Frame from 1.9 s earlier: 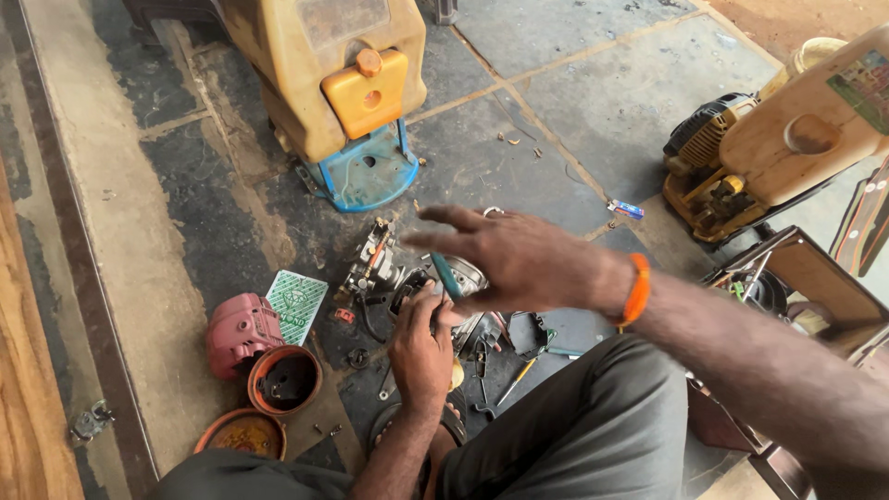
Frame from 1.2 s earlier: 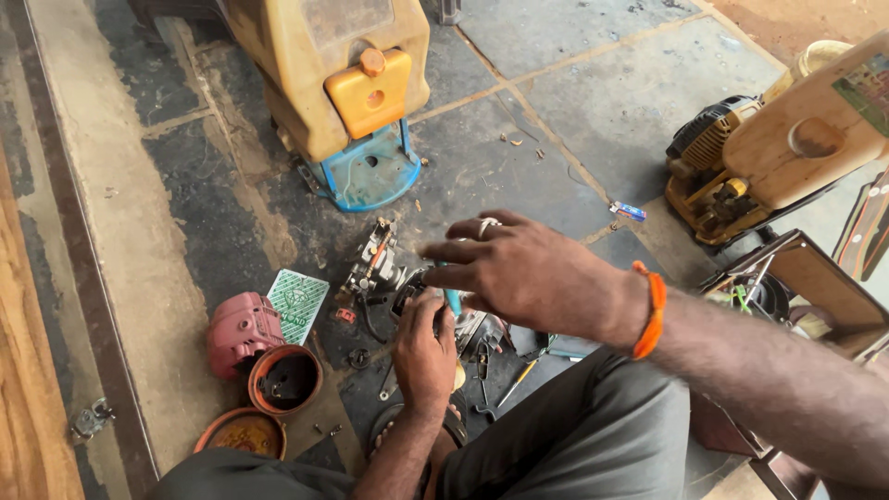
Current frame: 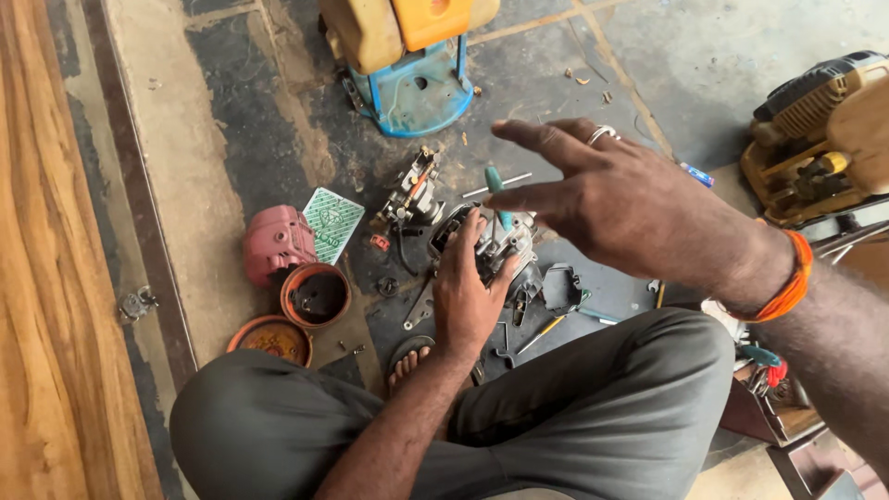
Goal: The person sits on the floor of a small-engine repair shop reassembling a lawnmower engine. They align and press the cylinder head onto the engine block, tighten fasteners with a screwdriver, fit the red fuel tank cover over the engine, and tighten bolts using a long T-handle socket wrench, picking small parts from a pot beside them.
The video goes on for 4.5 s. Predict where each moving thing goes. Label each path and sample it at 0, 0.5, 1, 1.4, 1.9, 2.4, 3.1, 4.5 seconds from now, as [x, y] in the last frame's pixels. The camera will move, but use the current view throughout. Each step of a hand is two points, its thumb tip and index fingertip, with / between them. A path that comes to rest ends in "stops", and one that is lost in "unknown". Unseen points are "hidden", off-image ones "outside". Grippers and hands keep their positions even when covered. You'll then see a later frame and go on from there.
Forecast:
teal T-handle wrench: [497, 197] [511, 208] [506, 184] [506, 201] [507, 222] [488, 212] [500, 231] [525, 218]
left hand: [517, 259]/[471, 210] [519, 258]/[488, 218] [522, 260]/[492, 228] [519, 261]/[488, 225] [517, 265]/[483, 227] [515, 264]/[482, 228] [515, 263]/[475, 217] [535, 266]/[475, 197]
right hand: [534, 229]/[484, 203] [514, 185]/[486, 142] [485, 200]/[484, 172] [513, 234]/[497, 210] [520, 221]/[483, 187] [506, 236]/[486, 188] [517, 238]/[496, 204] [537, 232]/[484, 183]

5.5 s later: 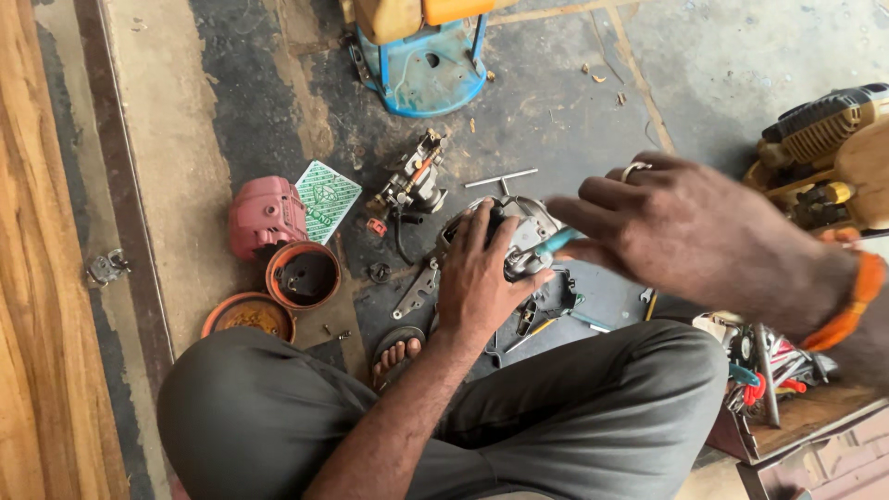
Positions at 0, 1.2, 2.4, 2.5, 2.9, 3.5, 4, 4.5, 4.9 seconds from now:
teal T-handle wrench: [556, 243] [553, 246] [539, 224] [545, 215] [545, 161] [608, 278] [574, 293] [561, 292] [561, 292]
left hand: [552, 280]/[515, 216] [548, 280]/[519, 218] [553, 280]/[513, 218] [553, 286]/[511, 221] [549, 273]/[498, 204] [549, 251]/[493, 198] [553, 240]/[481, 196] [526, 231]/[483, 202] [464, 237]/[404, 169]
right hand: [565, 257]/[546, 204] [567, 272]/[555, 202] [520, 247]/[548, 207] [525, 262]/[543, 200] [550, 190]/[545, 138] [605, 283]/[617, 269] [599, 290]/[597, 284] [583, 257]/[579, 260] [579, 258]/[575, 257]

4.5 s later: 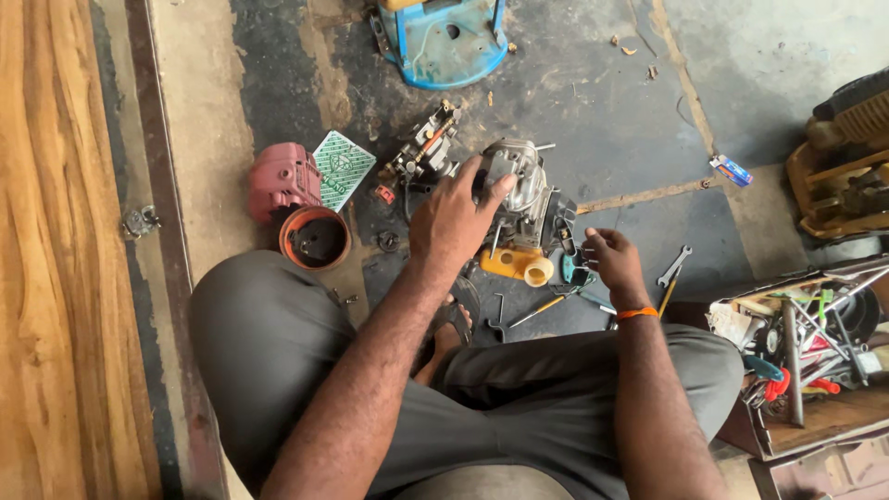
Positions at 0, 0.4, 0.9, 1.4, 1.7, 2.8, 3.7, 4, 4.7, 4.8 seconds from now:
red plastic engine cover: [283, 181] [283, 181] [283, 181] [283, 181] [283, 181] [283, 181] [280, 167] [259, 174] [286, 5] [387, 6]
small metal engine block: [510, 201] [486, 204] stops
left hand: [512, 184]/[474, 157] [422, 167]/[376, 105] [322, 336]/[284, 269] [305, 257]/[280, 208] [306, 207]/[267, 160] [186, 215]/[206, 220] [224, 158]/[262, 158] [216, 149]/[245, 144] outside outside
right hand: [585, 224]/[583, 229] [582, 226]/[580, 227] [569, 236]/[566, 238] [568, 239]/[568, 241] [563, 239]/[562, 245] [543, 249]/[551, 246] [677, 311]/[696, 315] [676, 312]/[694, 315] [669, 291]/[662, 282] [676, 280]/[642, 244]

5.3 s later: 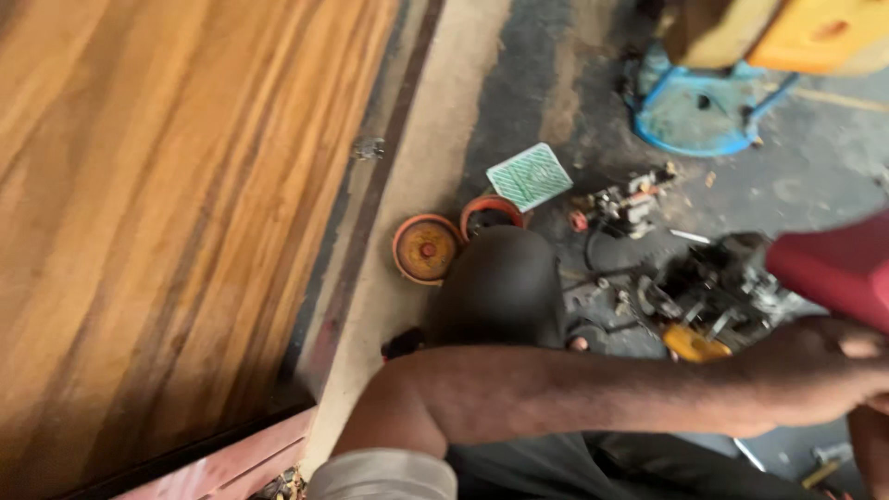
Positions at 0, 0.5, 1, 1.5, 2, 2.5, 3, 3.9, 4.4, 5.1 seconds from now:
red plastic engine cover: [838, 271] outside [814, 251] [777, 254] [774, 247] [763, 252] [764, 254] [862, 173] outside [810, 229]
left hand: outside [809, 252]/[771, 275] [761, 231]/[732, 248] [724, 221]/[727, 246] [703, 242]/[694, 237] [700, 250]/[687, 234] [700, 258]/[687, 238] [762, 169]/[735, 127] [757, 181]/[740, 97] [738, 199]/[723, 203]
right hand: outside/[869, 262] outside outside/[869, 242] [815, 273]/[851, 253] [784, 311]/[847, 255] [761, 334]/[837, 268] [760, 336]/[837, 277] [824, 265]/outside [855, 232]/outside [795, 324]/outside

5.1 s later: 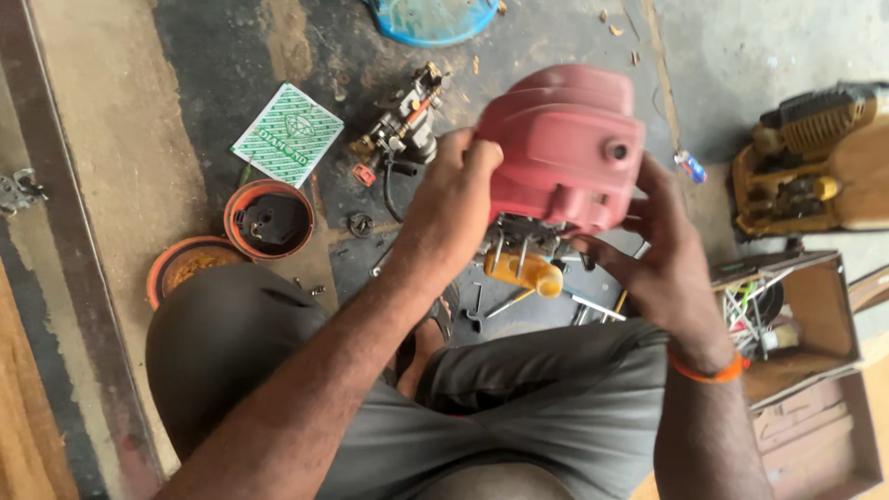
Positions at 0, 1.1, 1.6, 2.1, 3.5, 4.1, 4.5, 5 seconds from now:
red plastic engine cover: [560, 146] [533, 185] stops
left hand: [488, 144]/[479, 135] [522, 197]/[473, 172] [531, 198]/[486, 168] [535, 201]/[486, 171] [521, 190]/[479, 169] [518, 195]/[472, 182] [511, 164]/[463, 136] [519, 192]/[477, 165]
right hand: [577, 249]/[625, 150] [550, 265]/[597, 188] [546, 265]/[597, 186] [550, 261]/[593, 187] [551, 271]/[593, 186] [550, 269]/[584, 190] [616, 230]/[642, 158] [577, 225]/[586, 149]

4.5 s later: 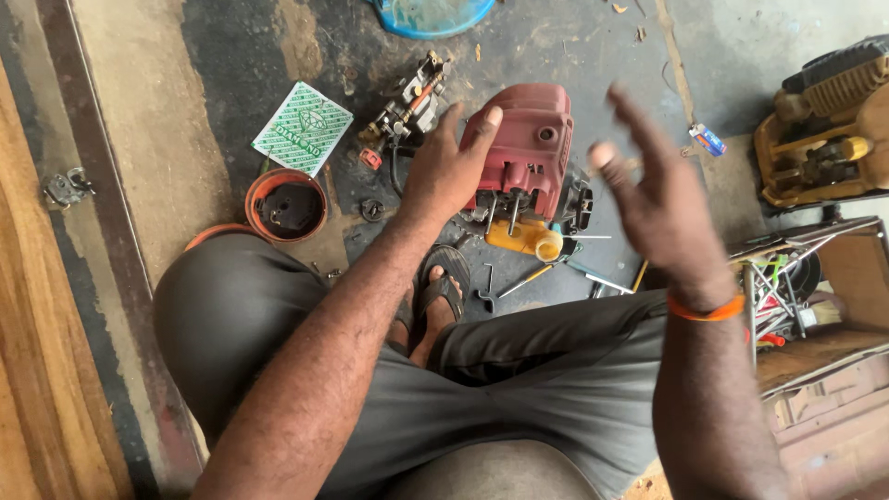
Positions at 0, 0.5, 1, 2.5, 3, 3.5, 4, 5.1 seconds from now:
red plastic engine cover: [520, 147] [522, 144] [520, 152] [539, 159] [521, 149] [527, 152] [553, 165] [549, 148]
small metal engine block: [522, 212] [522, 212] [531, 214] [561, 210] [535, 205] [536, 213] [534, 225] [567, 218]
left hand: [498, 116]/[456, 101] [509, 146]/[472, 131] [502, 148]/[493, 171] [594, 57]/[554, 55] [515, 86]/[502, 120] [526, 117]/[499, 125] [564, 182]/[491, 105] [545, 155]/[566, 111]
right hand: [592, 158]/[617, 88] [553, 156]/[564, 87] [629, 157]/[632, 99] [581, 213]/[591, 186] [588, 220]/[597, 194] [633, 212]/[574, 194] [621, 210]/[545, 200] [615, 212]/[595, 213]

